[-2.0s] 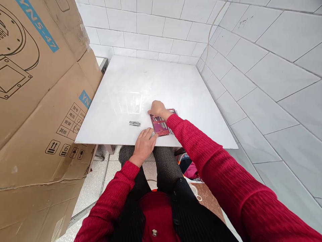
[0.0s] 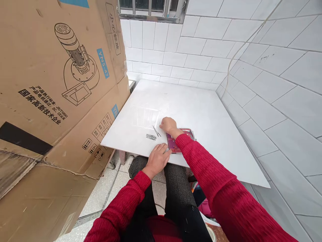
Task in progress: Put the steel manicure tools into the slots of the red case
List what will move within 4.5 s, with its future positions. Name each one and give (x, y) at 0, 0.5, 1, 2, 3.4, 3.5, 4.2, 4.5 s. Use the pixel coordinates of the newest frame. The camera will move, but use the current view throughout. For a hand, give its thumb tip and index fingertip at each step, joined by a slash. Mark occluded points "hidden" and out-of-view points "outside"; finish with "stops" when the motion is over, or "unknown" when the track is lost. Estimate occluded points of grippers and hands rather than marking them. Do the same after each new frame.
thin steel manicure pick: (162, 128) (155, 132) (155, 132) (155, 132) (155, 132) (155, 132) hidden hidden
right hand: (163, 126)/(162, 126) (167, 126)/(166, 127) (174, 132)/(173, 130) (163, 125)/(162, 127) (170, 133)/(171, 132) (171, 132)/(171, 131) (169, 131)/(170, 132) (168, 134)/(169, 133)

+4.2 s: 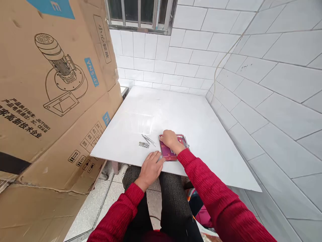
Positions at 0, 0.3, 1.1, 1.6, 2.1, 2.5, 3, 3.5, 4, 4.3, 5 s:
right hand: (163, 137)/(163, 137) (162, 140)/(163, 139) (151, 134)/(150, 137) (173, 138)/(171, 140) (170, 140)/(170, 140) (170, 141)/(171, 141) (171, 142)/(168, 140) (166, 139)/(168, 142) (159, 132)/(158, 135) (148, 135)/(148, 138) (171, 141)/(169, 140)

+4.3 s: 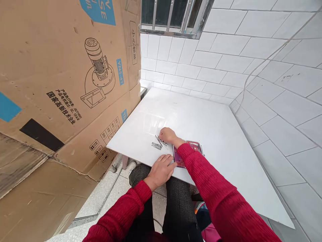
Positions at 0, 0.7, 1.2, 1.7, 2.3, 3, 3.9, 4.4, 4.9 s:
right hand: (162, 137)/(162, 140) (185, 147)/(183, 145) (176, 136)/(175, 138) (168, 134)/(167, 138) (186, 143)/(185, 145) (186, 145)/(185, 143) (177, 136)/(179, 137) (168, 135)/(165, 137) (205, 147)/(204, 149)

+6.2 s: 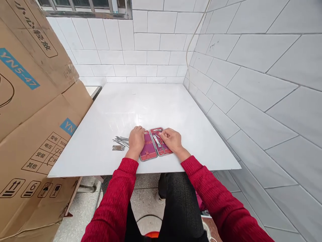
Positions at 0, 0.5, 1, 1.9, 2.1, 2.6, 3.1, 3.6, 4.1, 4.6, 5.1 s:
steel nail clipper: (157, 141) (157, 142) (171, 131) hidden hidden (172, 134) stops
steel cuticle nipper: (156, 130) (156, 130) (156, 130) (158, 131) (159, 130) (168, 126) hidden hidden hidden hidden (165, 126)
slim steel cuticle tool: hidden hidden hidden hidden hidden hidden hidden hidden hidden (164, 136) (163, 120)
right hand: (160, 133)/(164, 138) (158, 146)/(164, 151) (173, 135)/(177, 139) (159, 131)/(160, 131) (160, 129)/(160, 131) (170, 126)/(169, 127) (162, 132)/(167, 135) (165, 134)/(166, 136) (163, 129)/(167, 134) (163, 129)/(164, 133) (171, 118)/(170, 121)

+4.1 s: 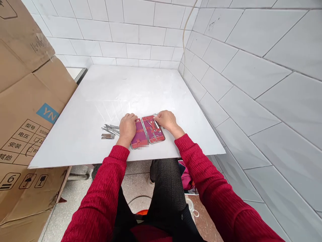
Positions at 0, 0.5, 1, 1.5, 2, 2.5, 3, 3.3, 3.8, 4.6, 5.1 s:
slim steel cuticle tool: hidden (155, 125) (155, 108) (154, 113) (152, 112) (152, 112) (152, 112) hidden hidden hidden hidden
right hand: (155, 118)/(159, 123) (155, 118)/(155, 122) (163, 107)/(162, 110) (160, 110)/(160, 112) (157, 125)/(157, 130) (153, 124)/(156, 124) (152, 126)/(154, 122) (153, 126)/(152, 125) (148, 119)/(151, 116) (153, 115)/(155, 117) (156, 121)/(157, 125)

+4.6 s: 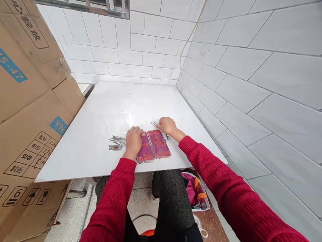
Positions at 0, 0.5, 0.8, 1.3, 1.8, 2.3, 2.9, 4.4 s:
small steel scissors: hidden hidden hidden hidden hidden hidden (159, 148) (168, 158)
right hand: (158, 127)/(160, 129) (161, 133)/(162, 136) (161, 127)/(162, 132) (161, 132)/(164, 136) (157, 127)/(162, 131) (160, 126)/(163, 129) (165, 153)/(165, 155) (174, 158)/(174, 159)

